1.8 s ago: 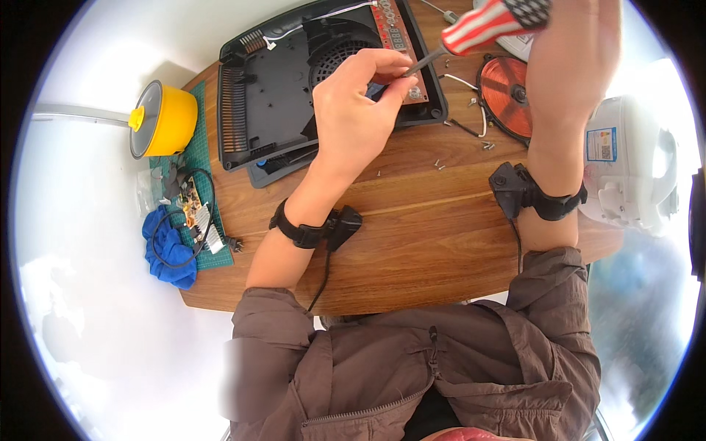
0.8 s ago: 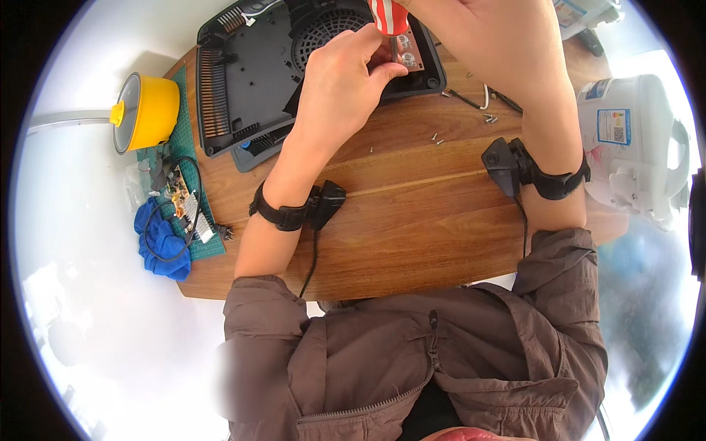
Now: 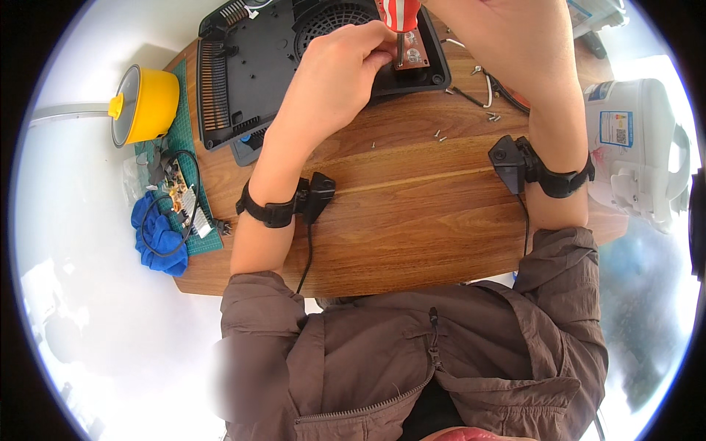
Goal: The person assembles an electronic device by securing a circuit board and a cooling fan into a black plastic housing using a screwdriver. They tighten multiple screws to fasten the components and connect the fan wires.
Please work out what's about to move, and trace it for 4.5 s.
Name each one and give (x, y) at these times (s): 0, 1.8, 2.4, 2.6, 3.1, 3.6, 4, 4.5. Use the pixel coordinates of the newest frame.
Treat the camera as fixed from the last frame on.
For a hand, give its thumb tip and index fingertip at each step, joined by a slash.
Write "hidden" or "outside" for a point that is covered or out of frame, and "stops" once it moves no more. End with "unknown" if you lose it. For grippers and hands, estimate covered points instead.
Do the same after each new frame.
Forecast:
flag-patterned screwdriver: (398, 13) (396, 9) (411, 6) (416, 5) (375, 9) (395, 16) (393, 19) (389, 22)
left hand: (390, 55)/(392, 42) (400, 59)/(400, 50) (403, 62)/(396, 54) (406, 63)/(401, 55) (406, 64)/(398, 56) (382, 48)/(395, 38) (386, 51)/(394, 46) (386, 52)/(393, 47)

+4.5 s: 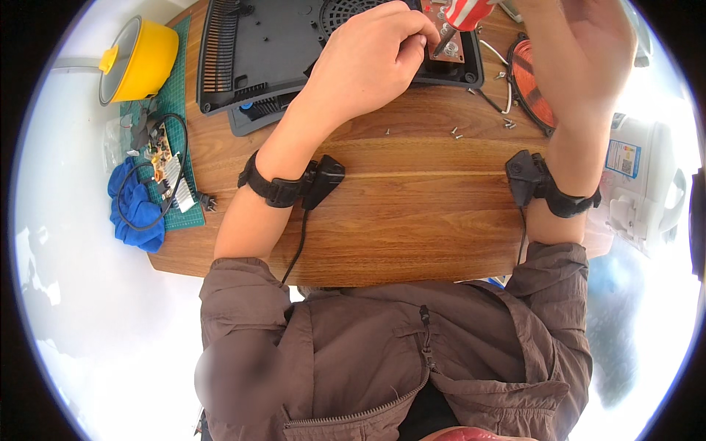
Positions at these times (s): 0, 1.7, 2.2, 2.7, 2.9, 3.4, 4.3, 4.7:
flag-patterned screwdriver: (469, 12) (469, 16) (479, 8) (526, 8) (523, 2) outside outside outside
small silver screw: (387, 131) (387, 131) hidden hidden hidden hidden outside (423, 12)
left hand: (424, 39)/(430, 36) (424, 39)/(429, 35) (395, 124)/(397, 105) (394, 128)/(397, 121) (401, 129)/(404, 126) (420, 53)/(426, 43) outside (417, 21)/(420, 4)

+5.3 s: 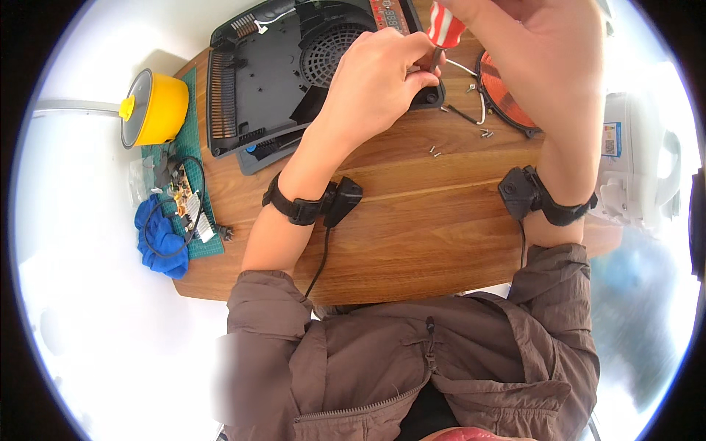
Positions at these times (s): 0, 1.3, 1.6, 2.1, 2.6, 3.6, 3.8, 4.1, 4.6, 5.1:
flag-patterned screwdriver: (447, 24) (424, 35) (423, 41) (422, 33) (432, 35) (432, 33) (432, 32) (433, 36) (435, 36) (423, 41)
left hand: (427, 75)/(434, 56) (421, 67)/(411, 53) (426, 50)/(412, 20) (437, 46)/(428, 20) (439, 48)/(435, 24) (447, 37)/outside (438, 40)/(428, 3) (447, 40)/(435, 3) (444, 46)/(432, 12) (440, 50)/(437, 26)

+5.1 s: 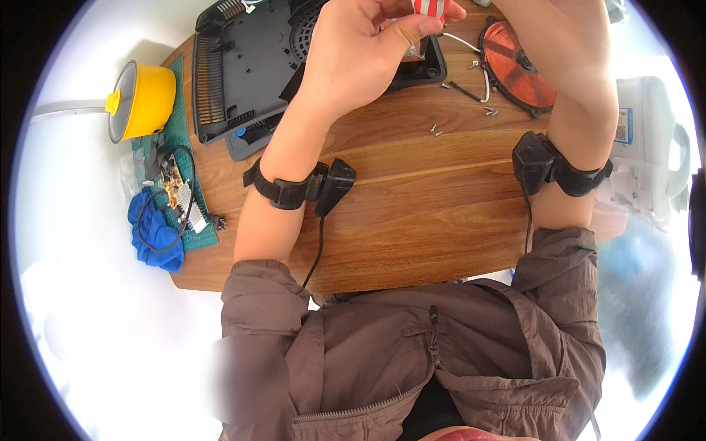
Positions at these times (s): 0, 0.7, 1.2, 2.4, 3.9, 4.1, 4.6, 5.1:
flag-patterned screwdriver: (430, 8) (439, 9) outside outside outside outside outside outside
black plastic housing: (303, 49) (303, 49) (316, 36) (301, 42) hidden (302, 38) (305, 36) (298, 40)
left hand: (448, 21)/outside (441, 31)/outside (327, 92)/(306, 77) (330, 85)/(318, 71) unknown

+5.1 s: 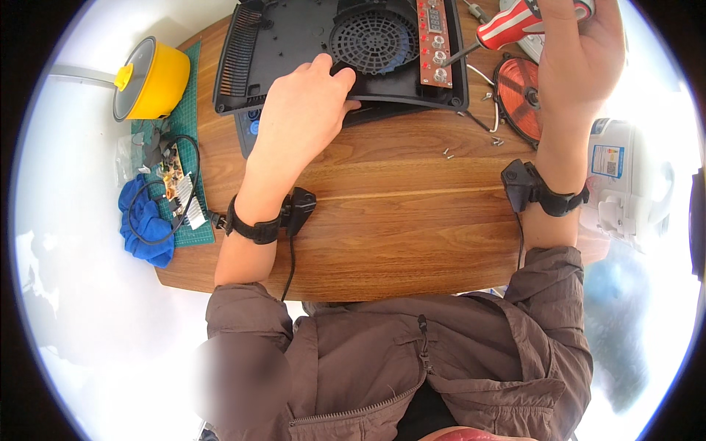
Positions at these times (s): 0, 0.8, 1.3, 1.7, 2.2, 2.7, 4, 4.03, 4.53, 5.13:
flag-patterned screwdriver: (509, 25) (515, 22) (499, 26) (511, 18) (519, 19) (500, 1) outside outside outside (576, 5)

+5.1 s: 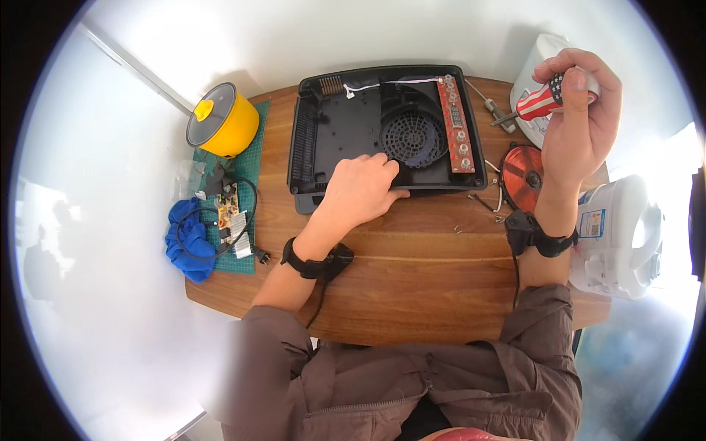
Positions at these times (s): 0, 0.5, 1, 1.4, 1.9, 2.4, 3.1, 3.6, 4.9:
flag-patterned screwdriver: (538, 103) (510, 144) (418, 171) (425, 177) (470, 165) (469, 174) (451, 177) (444, 176) (473, 108)
black cooling fan: (222, 180) (222, 180) (222, 180) (219, 173) (225, 167) (221, 167) (227, 167) (216, 168) (380, 85)
left hand: (403, 194)/(383, 180) (373, 184)/(374, 164) (279, 134)/(276, 133) (216, 188)/(207, 183) (235, 193)/(226, 176) (238, 186)/(227, 175) (226, 178)/(220, 173) (214, 174)/(209, 175) (311, 68)/(320, 72)
right hand: (576, 75)/(570, 54) (538, 89)/(528, 65) (426, 108)/(413, 96) (424, 117)/(414, 108) (498, 95)/(474, 78) (494, 105)/(471, 89) (464, 106)/(448, 95) (448, 107)/(435, 100) (431, 113)/(432, 105)

